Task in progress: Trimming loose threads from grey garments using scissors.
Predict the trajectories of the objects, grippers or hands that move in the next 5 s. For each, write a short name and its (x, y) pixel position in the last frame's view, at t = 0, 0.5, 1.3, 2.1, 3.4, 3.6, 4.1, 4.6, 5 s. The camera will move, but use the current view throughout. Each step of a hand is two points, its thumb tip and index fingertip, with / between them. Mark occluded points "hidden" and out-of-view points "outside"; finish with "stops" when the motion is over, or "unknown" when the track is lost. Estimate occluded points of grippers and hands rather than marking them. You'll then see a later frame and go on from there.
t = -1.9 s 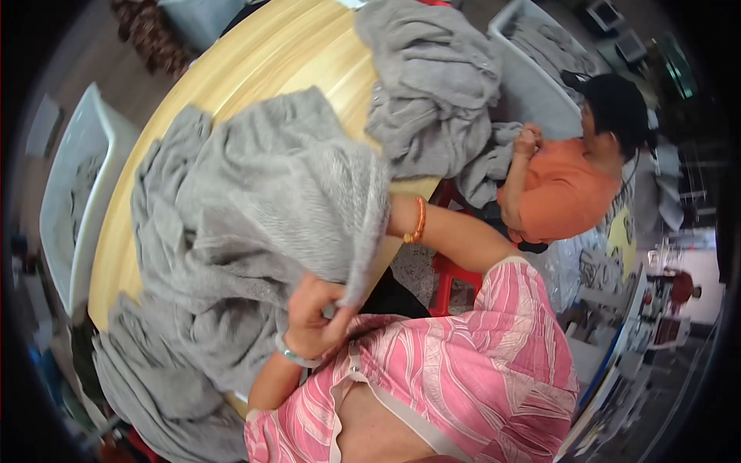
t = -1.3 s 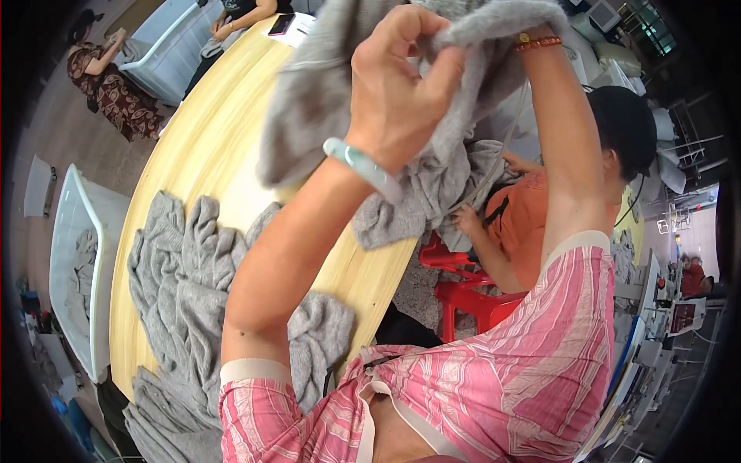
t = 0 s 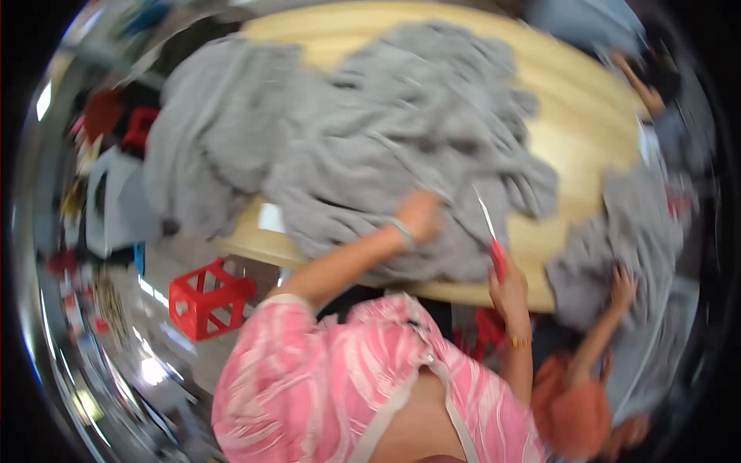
red-handled thread scissors: (496, 249) (487, 231) (495, 260) (482, 249) (493, 169) (493, 241) (445, 249) (382, 183) (430, 214)
grey knit cardigan: (399, 179) (374, 187) (397, 182) (433, 216) (430, 184) (429, 160) (378, 199) (373, 188) (356, 186)
left hand: (441, 224)/(438, 201) (444, 237)/(445, 234) (432, 194)/(431, 185) (444, 211)/(445, 220) (380, 87)/(382, 79) (316, 100)/(318, 91) (330, 137)/(331, 134) (332, 131)/(331, 128) (369, 162)/(378, 159)
right hand: (494, 268)/(498, 244) (486, 254)/(489, 235) (490, 279)/(497, 260) (479, 274)/(485, 251) (492, 194)/(494, 182) (503, 255)/(495, 237) (462, 267)/(452, 244) (401, 208)/(405, 194) (439, 238)/(444, 223)

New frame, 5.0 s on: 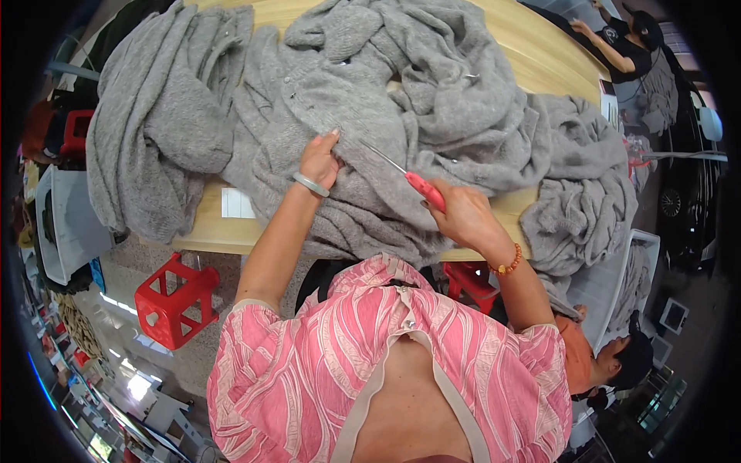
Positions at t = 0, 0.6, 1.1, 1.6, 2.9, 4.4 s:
red-handled thread scissors: (415, 181) (443, 189) (420, 178) (446, 178) (555, 206) (456, 174)
grey knit cardigan: (347, 162) (350, 167) (348, 164) (340, 173) (503, 100) (363, 175)
left hand: (336, 129)/(344, 124) (399, 181)/(398, 183) (288, 94)/(301, 71) (321, 77)/(314, 76) unknown
right hand: (427, 205)/(430, 188) (445, 217)/(441, 197) (426, 200)/(427, 179) (439, 199)/(437, 180) (529, 203)/(541, 191) (456, 194)/(462, 177)

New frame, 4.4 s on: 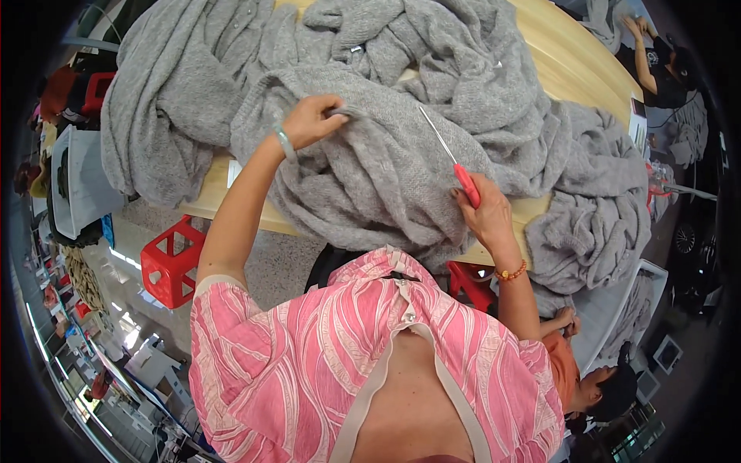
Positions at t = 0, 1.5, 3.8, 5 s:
red-handled thread scissors: (460, 172) (431, 226) (461, 104) (473, 133)
grey knit cardigan: (365, 162) (363, 154) (85, 130) (140, 113)
left hand: (341, 113)/(340, 111) (362, 149)/(372, 131) unknown
right hand: (457, 194)/(466, 176) (445, 249)/(451, 239) (448, 125)/(445, 109) (462, 151)/(460, 137)

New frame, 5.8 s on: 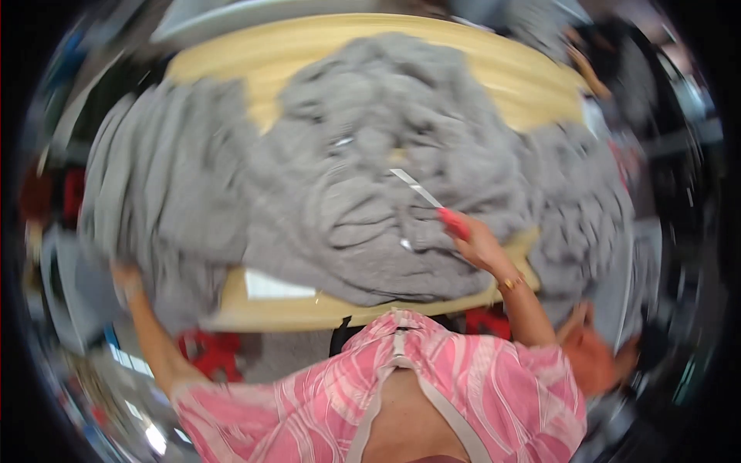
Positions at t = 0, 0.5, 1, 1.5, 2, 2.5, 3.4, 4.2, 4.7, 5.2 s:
red-handled thread scissors: (446, 215) (489, 219) (558, 271) (564, 270) (544, 240) (535, 238) (564, 256) (555, 271) (550, 277) (555, 264)
grey knit cardigan: (150, 191) (236, 175) stops
grey knit cardigan: (452, 133) (452, 133) (556, 171) (562, 140) (452, 171) (466, 191) (471, 186) (457, 191) stops
left hand: (125, 257)/(117, 251) (206, 180)/(197, 160) (550, 205)/(568, 185) (554, 84)/(547, 69) (199, 257)/(198, 247) (405, 219)/(402, 196) (533, 180)/(526, 175) (519, 211)/(516, 213) (515, 208)/(512, 209) (529, 203)/(522, 200)
right hand: (452, 235)/(445, 215) (488, 238)/(490, 229) (553, 281)/(556, 271) (561, 279)/(563, 271) (541, 253)/(544, 239) (532, 253)/(538, 236) (563, 269)/(567, 253) (558, 287)/(560, 273) (556, 291)/(557, 285) (556, 280)/(558, 265)

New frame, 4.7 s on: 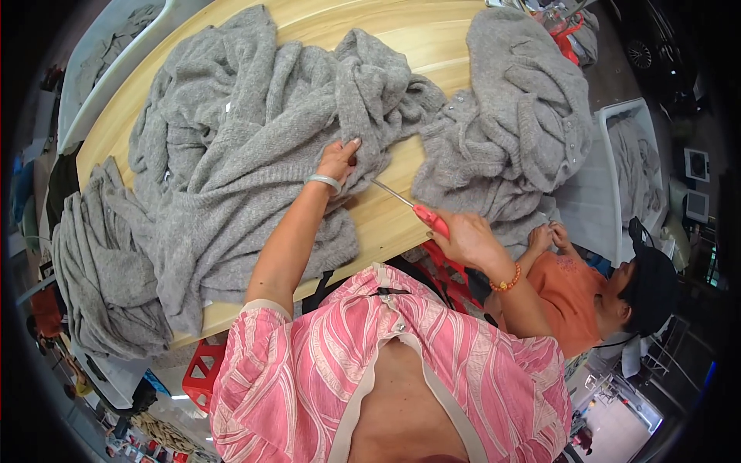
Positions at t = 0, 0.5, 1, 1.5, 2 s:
red-handled thread scissors: (421, 213) (422, 193) (446, 171) (207, 166) (218, 145)
grey knit cardigan: (284, 156) (280, 155) (266, 184) (213, 223) (232, 220)
left hand: (360, 139)/(362, 141) (364, 128)/(363, 126) (393, 148)/(387, 146) (211, 241)/(197, 236) (229, 251)/(216, 240)
right hand: (437, 229)/(440, 219) (431, 215)/(429, 193) (445, 196)/(441, 178) (221, 189)/(206, 169) (228, 166)/(234, 160)

